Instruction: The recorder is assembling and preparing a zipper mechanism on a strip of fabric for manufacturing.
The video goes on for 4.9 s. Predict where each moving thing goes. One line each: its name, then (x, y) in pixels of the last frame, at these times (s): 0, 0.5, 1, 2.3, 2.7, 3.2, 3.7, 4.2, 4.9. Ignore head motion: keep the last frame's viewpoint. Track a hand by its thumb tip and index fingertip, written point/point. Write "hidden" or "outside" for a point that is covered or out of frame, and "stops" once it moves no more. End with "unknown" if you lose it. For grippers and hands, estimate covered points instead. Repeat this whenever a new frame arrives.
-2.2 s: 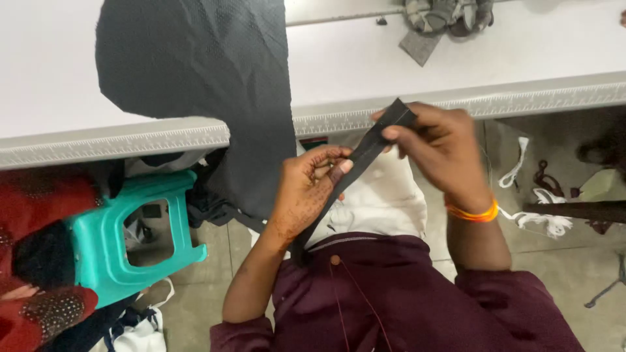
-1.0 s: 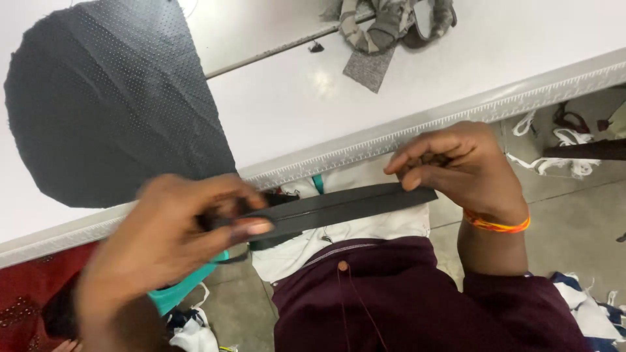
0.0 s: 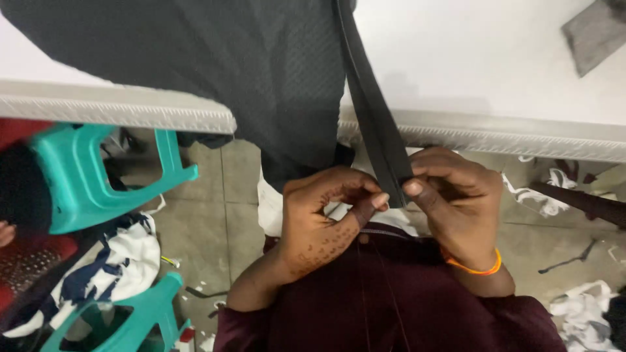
black zipper tape: (372, 112) (368, 117) (363, 122) (147, 153) (395, 93) (359, 132) (356, 135) (357, 134) (351, 135)
left hand: (382, 197)/(377, 185) (371, 199)/(365, 192) (368, 201)/(371, 194) (249, 219)/(242, 216) (410, 177)/(413, 166) (366, 205)/(366, 197) (352, 206)/(354, 194) (353, 209)/(355, 196) (353, 212)/(357, 197)
right hand: (407, 183)/(412, 175) (391, 195)/(394, 177) (384, 197)/(380, 188) (622, 220)/(618, 216) (493, 225)/(483, 221) (396, 220)/(398, 197) (391, 213)/(396, 201) (393, 213)/(401, 202) (381, 215)/(385, 200)

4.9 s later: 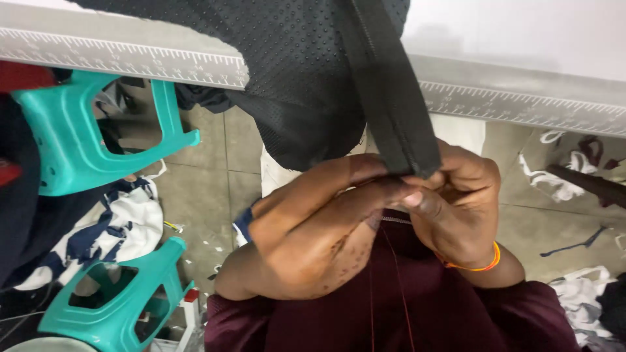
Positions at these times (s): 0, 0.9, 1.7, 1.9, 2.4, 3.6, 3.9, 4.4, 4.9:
black zipper tape: (389, 93) (374, 92) (393, 102) (388, 103) (389, 101) (390, 99) (394, 102) (394, 101) (382, 102)
small metal zipper slider: hidden (391, 190) (410, 210) (404, 206) (414, 196) hidden hidden (426, 188) (419, 192)
left hand: (387, 194)/(400, 178) (384, 196)/(385, 168) (393, 211)/(407, 183) (391, 208)/(403, 182) (392, 194)/(395, 180) (386, 200)/(398, 185) (390, 197)/(401, 184) (397, 201)/(404, 185) (386, 194)/(394, 177)
right hand: (412, 194)/(417, 176) (398, 207)/(457, 163) (420, 206)/(425, 159) (409, 202)/(415, 181) (416, 193)/(424, 178) (417, 196)/(431, 169) (419, 197)/(426, 169) (427, 195)/(422, 179) (424, 194)/(415, 181)

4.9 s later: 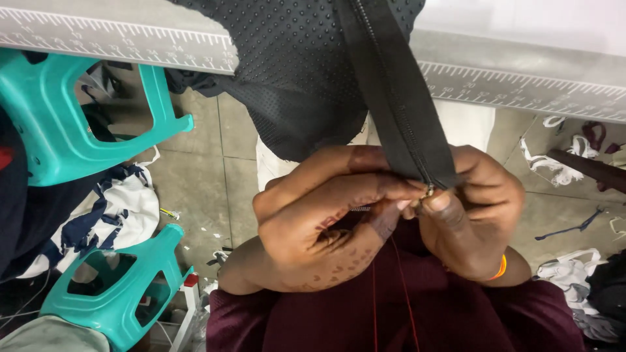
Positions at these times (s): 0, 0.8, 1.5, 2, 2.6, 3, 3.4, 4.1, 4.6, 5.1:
black zipper tape: (393, 93) (398, 96) (400, 90) (374, 99) (371, 99) (370, 100) (361, 100) (373, 103) (391, 95) (401, 96)
left hand: (396, 196)/(406, 180) (402, 201)/(405, 188) (390, 189)/(401, 172) (384, 191)/(399, 171) (376, 194)/(394, 185) (373, 195)/(391, 186) (380, 193)/(388, 181) (391, 198)/(403, 179) (394, 193)/(409, 171) (410, 190)/(407, 168)
right hand: (435, 194)/(424, 178) (436, 196)/(437, 175) (429, 185)/(424, 176) (418, 201)/(430, 172) (416, 191)/(437, 173) (423, 185)/(428, 169) (419, 195)/(435, 179) (425, 193)/(439, 178) (429, 187)/(437, 168) (430, 194)/(439, 180)

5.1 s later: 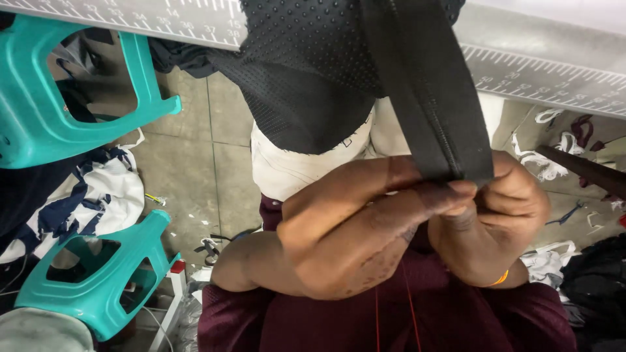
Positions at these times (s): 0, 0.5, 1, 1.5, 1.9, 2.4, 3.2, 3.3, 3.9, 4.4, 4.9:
black zipper tape: (430, 93) (410, 93) (427, 97) (440, 98) (445, 98) (435, 98) (442, 99) (442, 100) (421, 94) (525, 78) (508, 83)
left hand: (444, 198)/(451, 177) (419, 190)/(436, 171) (423, 189)/(441, 181) (442, 191)/(456, 184) (453, 199)/(455, 185) (441, 206)/(457, 190) (464, 215)/(464, 191) (461, 213)/(462, 190) (428, 195)/(445, 177) (425, 206)/(456, 172) (422, 204)/(458, 169)
right hand: (447, 197)/(456, 182) (467, 191)/(470, 176) (454, 204)/(467, 179) (457, 202)/(467, 182) (455, 200)/(460, 179) (461, 202)/(460, 185) (466, 200)/(465, 186) (464, 195)/(465, 179) (440, 202)/(455, 174) (446, 193)/(456, 167) (442, 194)/(450, 172)

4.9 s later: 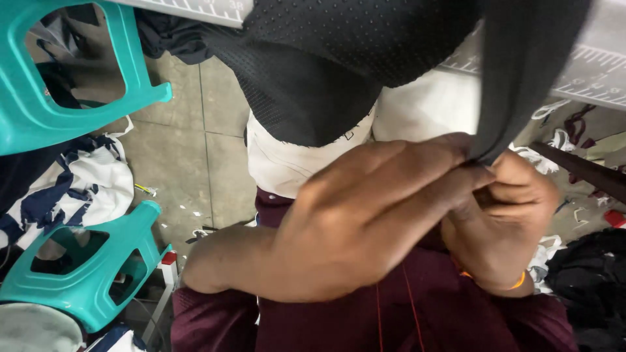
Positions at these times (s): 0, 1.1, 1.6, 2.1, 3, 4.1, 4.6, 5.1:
black zipper tape: (520, 73) (450, 86) (457, 88) (476, 89) (486, 89) (448, 82) (435, 86) (383, 91)
small metal zipper slider: hidden (450, 191) (460, 200) (466, 197) hidden (432, 185) (405, 189) (404, 184)
left hand: (430, 199)/(470, 161) (439, 196)/(464, 169) (447, 197)/(470, 174) (451, 192)/(485, 180) (456, 204)/(484, 174) (416, 179)/(440, 160) (391, 163)/(376, 140) (391, 189)/(384, 184)
right hand: (448, 189)/(456, 167) (473, 187)/(472, 178) (477, 186)/(473, 180) (485, 183)/(489, 167) (481, 185)/(482, 166) (438, 192)/(462, 182) (398, 196)/(427, 186) (436, 174)/(438, 181)

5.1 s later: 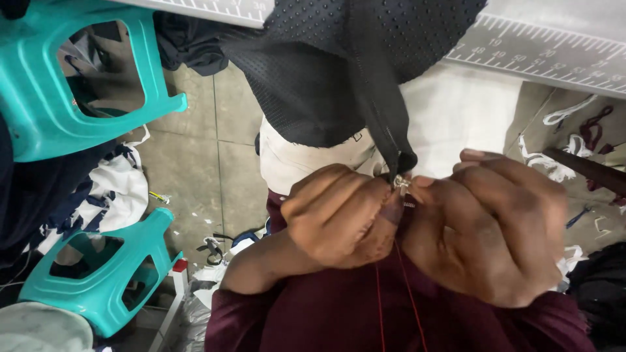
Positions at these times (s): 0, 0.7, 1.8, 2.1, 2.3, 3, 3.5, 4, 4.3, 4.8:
black zipper tape: (379, 93) (426, 92) (394, 99) (414, 99) (413, 89) (439, 77) (453, 74) (463, 67) (375, 78) (362, 85)
small metal zipper slider: (401, 184) (439, 157) (414, 191) (422, 183) (414, 179) (398, 190) (389, 196) (440, 185) (462, 184) (491, 179)
left hand: (389, 189)/(381, 184) (420, 249)/(400, 163) (409, 167)/(401, 168) (425, 163)/(404, 160) (423, 151)/(405, 145) (442, 137)/(436, 118) (434, 102)/(417, 71) (433, 125)/(404, 26) (399, 155)/(361, 114) (394, 179)/(421, 128)
right hand: (433, 173)/(434, 180) (446, 160)/(468, 157) (459, 203)/(457, 209) (437, 209)/(434, 210) (423, 198)/(422, 206) (434, 168)/(451, 168) (403, 200)/(420, 204) (453, 182)/(460, 186) (483, 181)/(491, 175) (495, 193)/(518, 184)

